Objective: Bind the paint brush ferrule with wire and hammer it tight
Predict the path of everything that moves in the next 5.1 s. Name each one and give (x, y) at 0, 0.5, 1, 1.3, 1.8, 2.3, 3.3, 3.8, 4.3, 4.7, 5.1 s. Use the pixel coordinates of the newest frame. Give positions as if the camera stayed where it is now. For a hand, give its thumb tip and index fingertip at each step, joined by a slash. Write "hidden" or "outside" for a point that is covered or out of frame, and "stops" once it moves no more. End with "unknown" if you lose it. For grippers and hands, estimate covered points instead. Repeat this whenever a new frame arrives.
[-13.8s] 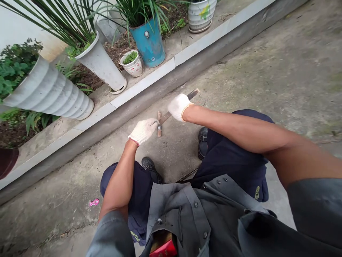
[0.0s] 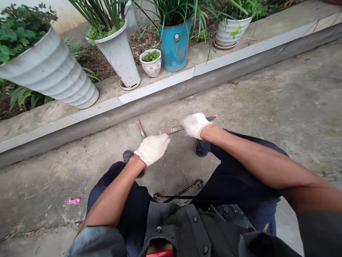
large wooden paint brush: (183, 127) (173, 113) (172, 136) (167, 116) (167, 137) (172, 111) (175, 122) (175, 107) (165, 116) (179, 113) (170, 134)
thin metal wire: (169, 129) (168, 126) (163, 133) (163, 123) (160, 131) (161, 120) (161, 125) (164, 118) (161, 123) (165, 120) (161, 126)
left hand: (167, 141)/(164, 143) (166, 136)/(163, 139) (157, 129)/(156, 132) (159, 130)/(159, 134) (153, 126)/(154, 130) (158, 127)/(159, 131) (154, 122)/(155, 125) (161, 126)/(161, 130) (160, 125)/(161, 129) (158, 124)/(160, 128) (154, 121)/(155, 125)
right hand: (187, 130)/(186, 130) (174, 122)/(180, 122) (182, 141)/(183, 139) (170, 127)/(175, 125) (178, 137)/(177, 135) (172, 116)/(175, 113) (181, 124)/(180, 124) (176, 113)/(178, 111) (165, 124)/(167, 121) (176, 112)/(180, 111) (177, 137)/(179, 134)

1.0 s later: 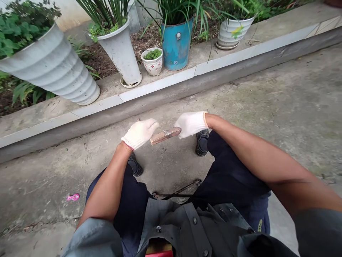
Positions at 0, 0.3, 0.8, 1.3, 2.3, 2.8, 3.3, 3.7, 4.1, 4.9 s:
large wooden paint brush: (172, 133) (167, 113) (167, 134) (172, 109) (175, 120) (176, 105) (165, 112) (179, 110) (169, 131) (168, 125)
thin metal wire: (163, 130) (163, 120) (160, 128) (161, 116) (161, 122) (164, 114) (161, 120) (165, 117) (161, 123) (161, 122)
left hand: (157, 126)/(156, 129) (158, 127)/(159, 131) (153, 123)/(154, 126) (158, 123)/(159, 128) (154, 119)/(155, 121) (160, 122)/(161, 127) (159, 121)/(160, 126) (158, 121)/(160, 125) (154, 118)/(155, 122) (156, 119)/(157, 124)
right hand: (182, 138)/(183, 136) (170, 124)/(175, 122) (177, 134)/(177, 132) (172, 114)/(175, 111) (181, 121)/(180, 121) (176, 110)/(178, 109) (165, 120)/(167, 118) (176, 110)/(180, 109) (176, 134)/(178, 131) (172, 132)/(174, 128)

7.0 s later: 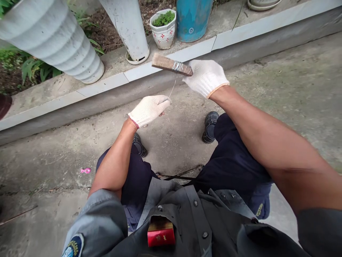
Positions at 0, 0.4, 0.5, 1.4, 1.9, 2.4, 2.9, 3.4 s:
large wooden paint brush: (181, 69) (177, 98) (176, 105) (176, 120) (183, 70) (174, 109) (183, 100) (169, 77)
thin metal wire: (173, 87) (172, 107) (170, 102) (169, 106) (171, 86) (164, 103) (167, 103) (164, 88)
left hand: (168, 102)/(169, 108) (165, 102)/(167, 107) (165, 101)/(167, 106) (161, 102)/(164, 106) (161, 98)/(163, 104) (157, 101)/(160, 105) (161, 103)/(162, 109) (160, 101)/(162, 108)

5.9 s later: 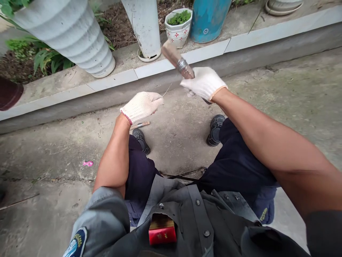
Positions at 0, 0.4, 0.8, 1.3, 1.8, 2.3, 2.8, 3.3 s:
large wooden paint brush: (184, 68) (183, 106) (173, 97) (185, 93) (175, 79) (184, 118) (184, 73) (181, 124)
thin metal wire: (167, 91) (167, 95) (166, 99) (167, 99) (165, 94) (170, 115) (174, 92) (172, 117)
right hand: (180, 84)/(184, 87) (192, 111)/(196, 110) (178, 111)/(182, 108) (187, 102)/(189, 99) (175, 102)/(176, 101) (197, 118)/(197, 117) (187, 88)/(192, 88) (191, 126)/(193, 122)

